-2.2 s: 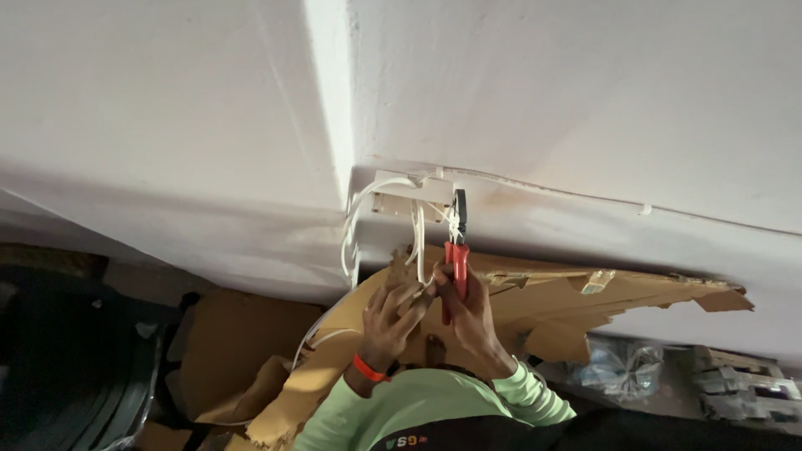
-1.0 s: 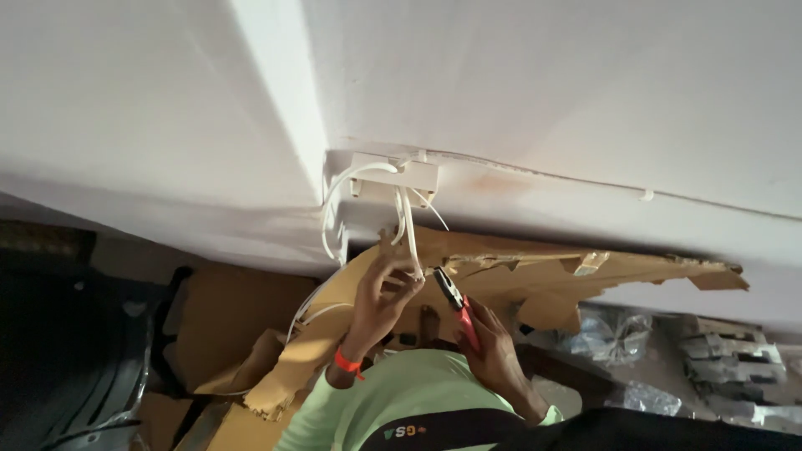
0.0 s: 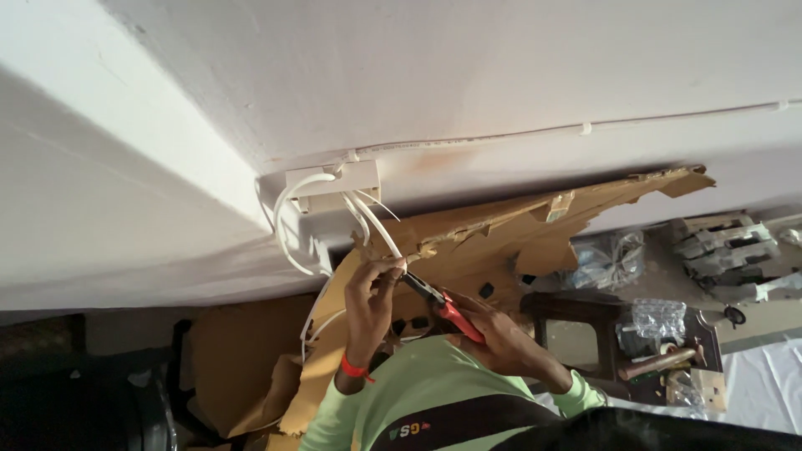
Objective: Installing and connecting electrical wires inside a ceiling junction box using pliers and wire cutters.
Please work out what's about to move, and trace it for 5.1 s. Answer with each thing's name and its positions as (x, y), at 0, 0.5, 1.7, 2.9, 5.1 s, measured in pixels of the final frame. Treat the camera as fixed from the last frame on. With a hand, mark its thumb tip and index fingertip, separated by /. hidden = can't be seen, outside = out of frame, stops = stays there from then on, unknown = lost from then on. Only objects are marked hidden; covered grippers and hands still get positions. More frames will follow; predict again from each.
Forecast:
red-handled pliers: (440, 302) (436, 316) (447, 296) (418, 249) (540, 204)
white sheathed cable: (382, 231) (380, 233) (368, 226) (359, 208) (371, 254)
left hand: (398, 268)/(401, 260) (396, 280)/(397, 266) (341, 243)/(369, 268) (362, 161)/(370, 166) (316, 293)/(309, 301)
right hand: (449, 342)/(442, 305) (446, 348)/(446, 343) (464, 327)/(449, 314) (429, 296)/(432, 301) (558, 233)/(552, 220)

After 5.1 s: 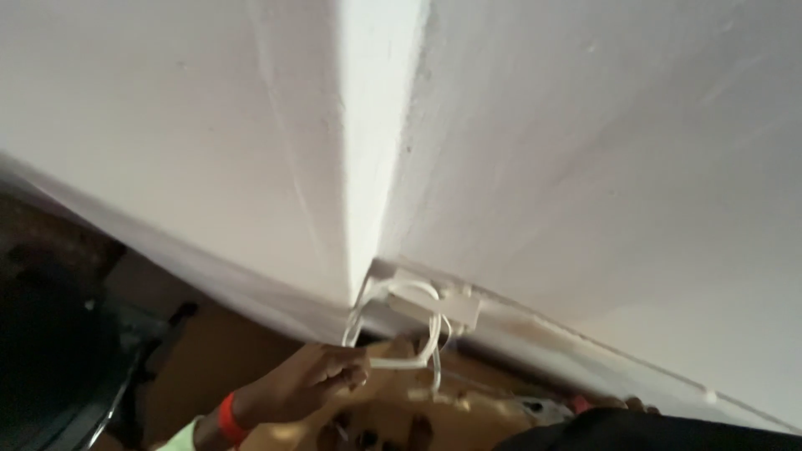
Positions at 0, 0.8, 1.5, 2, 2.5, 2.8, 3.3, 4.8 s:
red-handled pliers: (564, 408) (470, 374) (444, 379) (501, 371) (483, 388) (484, 381) (518, 369) (500, 375)
white sheathed cable: (403, 363) (398, 341) (386, 342) (441, 373) (430, 355) (402, 354) (399, 327) (410, 318)
left hand: (362, 386)/(351, 388) (382, 382)/(403, 366) (387, 374)/(409, 363) (342, 347)/(329, 352) (401, 405)/(428, 389) (383, 389)/(368, 378) (364, 354)/(358, 347) (439, 386)/(442, 385)
right hand: (568, 449)/(569, 432) (495, 409)/(484, 373) (466, 418)/(456, 382) (527, 407)/(515, 386) (508, 413)/(504, 383) (507, 398)/(504, 386) (532, 392)/(548, 381) (449, 383)/(460, 380)

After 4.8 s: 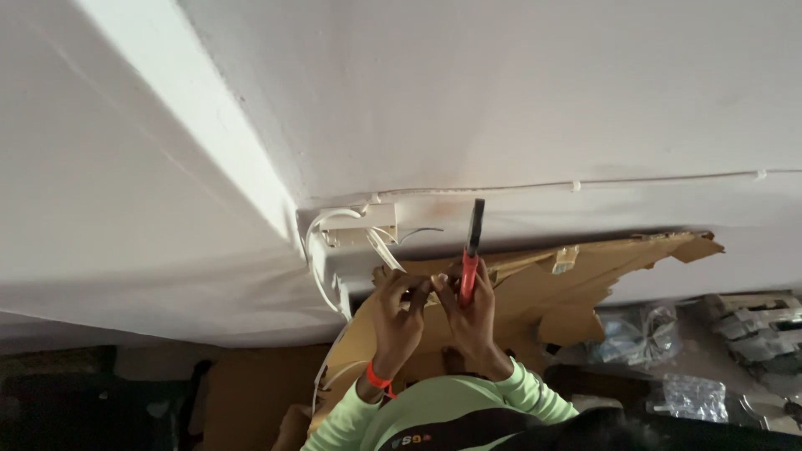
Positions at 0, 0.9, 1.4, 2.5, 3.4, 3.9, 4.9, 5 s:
red-handled pliers: (471, 253) (454, 279) (488, 256) (483, 282) (432, 277) (407, 269) (427, 262) (429, 261)
white sheathed cable: (392, 258) (391, 264) (340, 262) (390, 289) (343, 261) (362, 239) (392, 234) (392, 234)
red, green and black wires: hidden hidden (420, 270) (440, 282) (387, 325) (387, 325) (338, 282) (344, 274)
left hand: (427, 285)/(429, 283) (423, 280)/(423, 283) (308, 257)/(314, 257) (407, 280)/(399, 258) (350, 261)/(351, 264) (371, 255)/(365, 261) (364, 280)/(353, 273) (359, 270)/(359, 265)
right hand: (436, 281)/(445, 275) (439, 289)/(444, 276) (458, 284)/(466, 284) (512, 306)/(492, 313) (445, 292)/(433, 274) (409, 287)/(410, 263) (429, 290)/(420, 267) (428, 287)/(421, 260)

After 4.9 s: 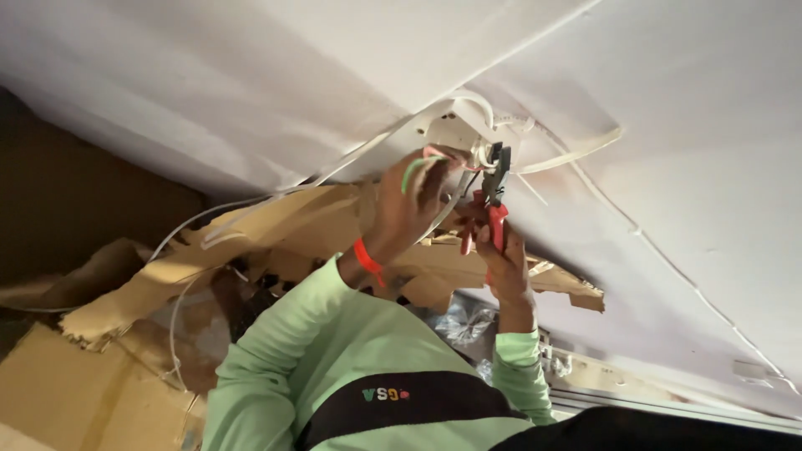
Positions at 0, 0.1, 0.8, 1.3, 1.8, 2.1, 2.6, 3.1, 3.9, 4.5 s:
red-handled pliers: (494, 200) (492, 201) (485, 199) (490, 213) (505, 259) (437, 296) (436, 273) (455, 253) (456, 202) (481, 306)
white sheathed cable: (560, 160) (560, 160) (560, 160) (542, 211) hidden hidden hidden hidden hidden hidden
white sheathed cable: (449, 207) (449, 207) (449, 207) (449, 207) (449, 207) (449, 207) (476, 180) (461, 193) (463, 186) (442, 223)
red, green and black wires: (434, 158) (435, 152) (443, 141) (450, 148) (430, 158) (431, 182) stops
left hand: (458, 178)/(464, 162) (452, 162)/(455, 157) (460, 161)/(452, 164) (463, 166)/(459, 166) (451, 175)/(450, 175) (462, 208)/(457, 180) (469, 184)/(465, 172) (445, 185)/(446, 184) (444, 225)/(448, 197) (453, 270)/(450, 257)
right hand: (478, 228)/(475, 199) (474, 224)/(477, 193) (465, 222)/(496, 187) (465, 224)/(481, 218) (471, 261)/(475, 247) (430, 311)/(435, 302) (433, 300)/(428, 282) (452, 286)/(442, 260) (438, 221)/(446, 206) (472, 325)/(483, 302)

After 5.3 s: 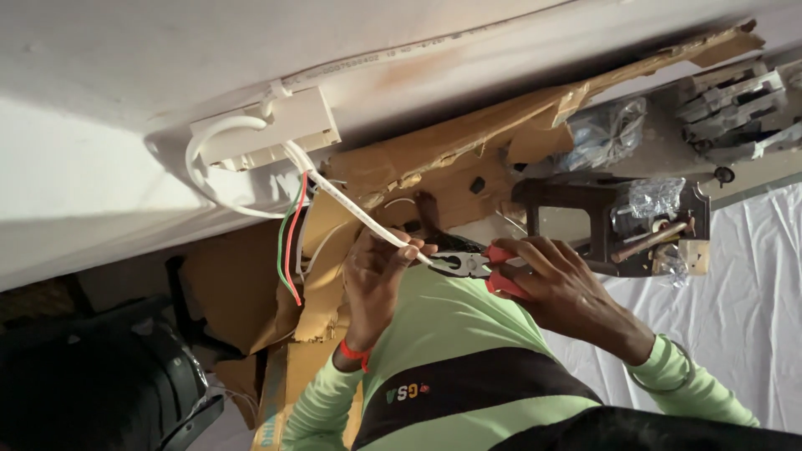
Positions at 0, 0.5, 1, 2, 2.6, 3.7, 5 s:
red-handled pliers: (486, 266) (482, 263) (477, 281) (489, 281) (485, 264) (469, 249) (506, 253)
white sheathed cable: (365, 218) (363, 213) (366, 210) (379, 212) (372, 204) (359, 190) (356, 197)
left hand: (411, 249)/(404, 238) (414, 246)/(407, 238) (409, 256)/(412, 256) (415, 247)/(419, 264) (406, 240)/(417, 251) (387, 216)/(395, 240) (423, 277)/(436, 263)
right hand: (501, 299)/(498, 273) (506, 294)/(497, 269) (490, 312)/(488, 304) (497, 310)/(496, 295) (507, 285)/(494, 270) (491, 268)/(483, 262) (515, 273)/(514, 256)

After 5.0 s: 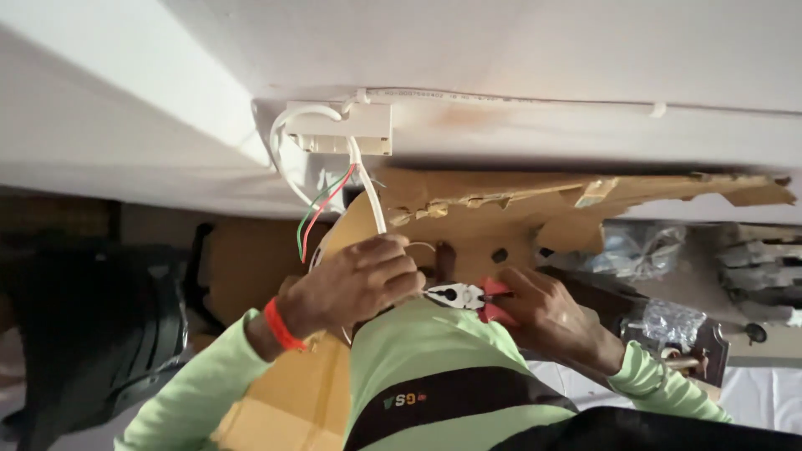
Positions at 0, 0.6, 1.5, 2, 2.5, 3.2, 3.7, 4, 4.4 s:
red-handled pliers: (482, 298) (478, 227) (508, 303) (500, 298) (500, 297) (507, 280) (503, 253) (507, 269) (500, 285)
white sheathed cable: (376, 207) (373, 183) (368, 213) (365, 213) (368, 215) (358, 210) (345, 201) (349, 197) (370, 200)
left hand: (405, 287)/(419, 278) (409, 201)/(423, 217) (403, 291)/(407, 280) (402, 283)/(420, 272) (407, 282)/(419, 275) (402, 278)/(410, 277) (405, 255)/(411, 256) (410, 252)/(414, 245) (426, 254)/(435, 249)
right hand: (485, 318)/(488, 303) (462, 227)/(481, 223) (515, 340)/(511, 304) (509, 324)/(524, 304) (502, 332)/(515, 298) (544, 266)/(585, 280) (540, 259)/(551, 232) (512, 290)/(508, 265) (505, 314)/(511, 294)

